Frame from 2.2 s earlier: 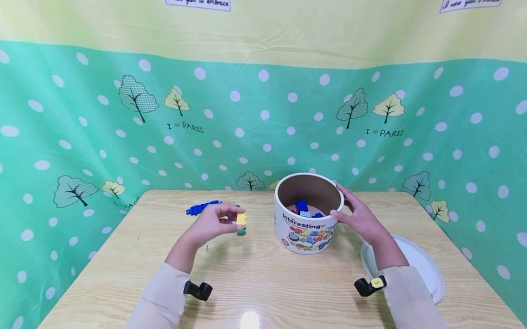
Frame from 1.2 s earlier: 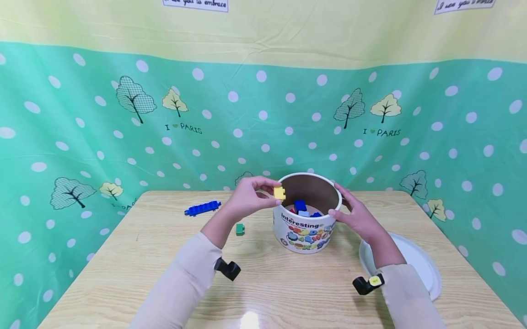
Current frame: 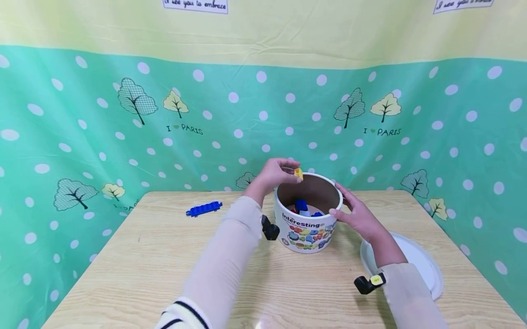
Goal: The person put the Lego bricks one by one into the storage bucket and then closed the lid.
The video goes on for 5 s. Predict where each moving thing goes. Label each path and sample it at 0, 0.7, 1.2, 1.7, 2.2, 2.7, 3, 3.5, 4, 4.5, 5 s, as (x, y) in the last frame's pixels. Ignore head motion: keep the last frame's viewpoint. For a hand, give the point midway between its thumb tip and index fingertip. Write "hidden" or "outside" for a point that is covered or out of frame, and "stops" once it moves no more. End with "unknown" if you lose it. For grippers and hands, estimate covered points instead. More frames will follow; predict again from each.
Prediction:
small yellow brick: (299, 174) (289, 207) stops
small green brick: (241, 230) (241, 230) (241, 230) (241, 230) (241, 230) (241, 230) (242, 229) (243, 219) (250, 210) (265, 197) (285, 184)
left hand: (298, 172) (267, 177) (243, 203) (231, 219) (235, 231) (237, 232) (238, 231) (239, 221) (246, 212) (262, 197) (282, 184)

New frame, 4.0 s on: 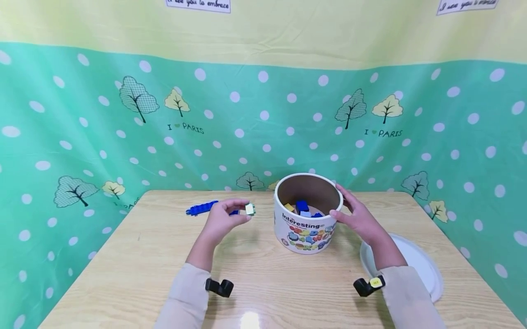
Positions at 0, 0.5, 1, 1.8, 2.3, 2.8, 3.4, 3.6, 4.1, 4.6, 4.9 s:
small green brick: (250, 209) (266, 196) (287, 184) (305, 175) (312, 214) stops
left hand: (246, 211) (262, 197) (283, 183) (301, 175) (302, 170) (261, 172) (234, 192) (229, 197) (226, 209) (230, 215) (230, 214)

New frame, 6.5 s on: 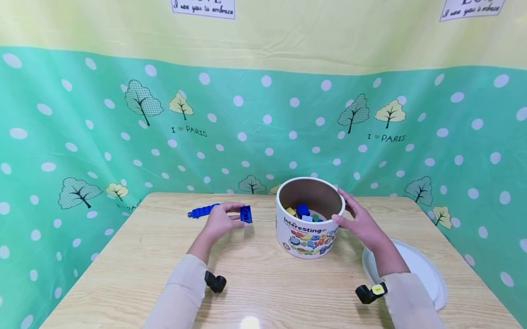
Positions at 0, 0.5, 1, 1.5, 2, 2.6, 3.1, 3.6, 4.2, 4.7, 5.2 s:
short blue brick: (246, 215) (255, 205) (265, 191) (281, 183) (295, 178) (304, 175) (319, 216) stops
left hand: (243, 216) (252, 207) (263, 192) (279, 184) (294, 178) (302, 175) (304, 175) (274, 182) (238, 189) (208, 196) (200, 207)

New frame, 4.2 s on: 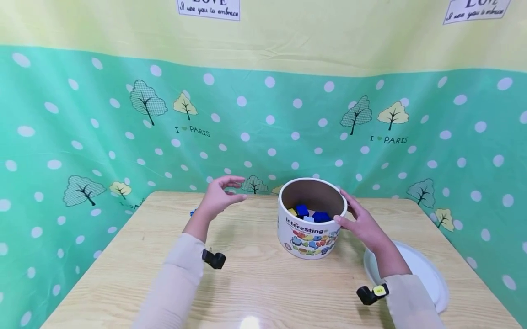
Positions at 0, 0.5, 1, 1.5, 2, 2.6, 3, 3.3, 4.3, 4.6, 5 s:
long flat blue brick: (193, 213) (193, 213) (193, 213) (211, 207) (213, 207) (220, 210) (229, 207) (234, 205) (265, 193) (278, 192) (295, 192)
left hand: (241, 189) (211, 195) (202, 206) (198, 212) (197, 213) (202, 217) (211, 214) (214, 213) (236, 200) (250, 197) (273, 193)

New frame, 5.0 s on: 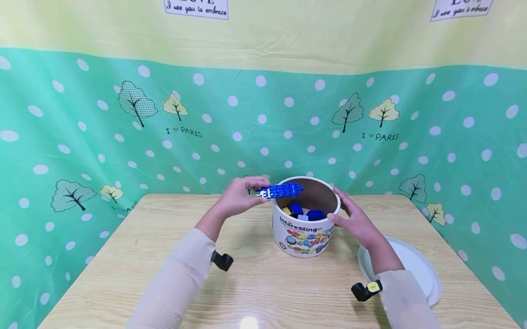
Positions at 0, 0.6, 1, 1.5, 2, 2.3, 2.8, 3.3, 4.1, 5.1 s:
long flat blue brick: (281, 191) (301, 184) (306, 188) (304, 198) hidden hidden hidden hidden hidden hidden
left hand: (266, 193) (288, 183) (296, 184) (300, 188) (292, 183) (284, 182) (268, 192) (266, 207) (280, 235) (329, 269)

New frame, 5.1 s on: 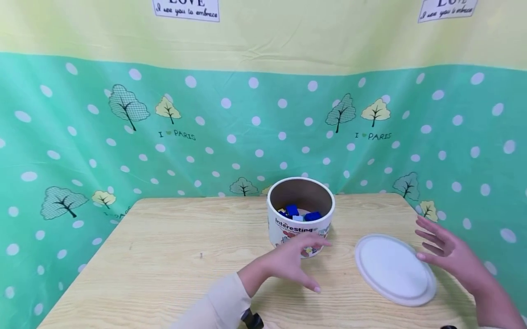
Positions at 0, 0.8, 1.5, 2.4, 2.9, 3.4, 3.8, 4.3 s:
round white lid: (396, 270) (396, 270) (394, 267) (399, 272) (397, 265) (400, 263) (403, 257) (387, 244)
left hand: (325, 269) (354, 268) (358, 260) (359, 260) (358, 257) (355, 253) (353, 247) (337, 235)
right hand: (421, 238) (433, 263) (430, 268) (431, 270) (435, 264) (438, 256) (442, 247) (429, 236)

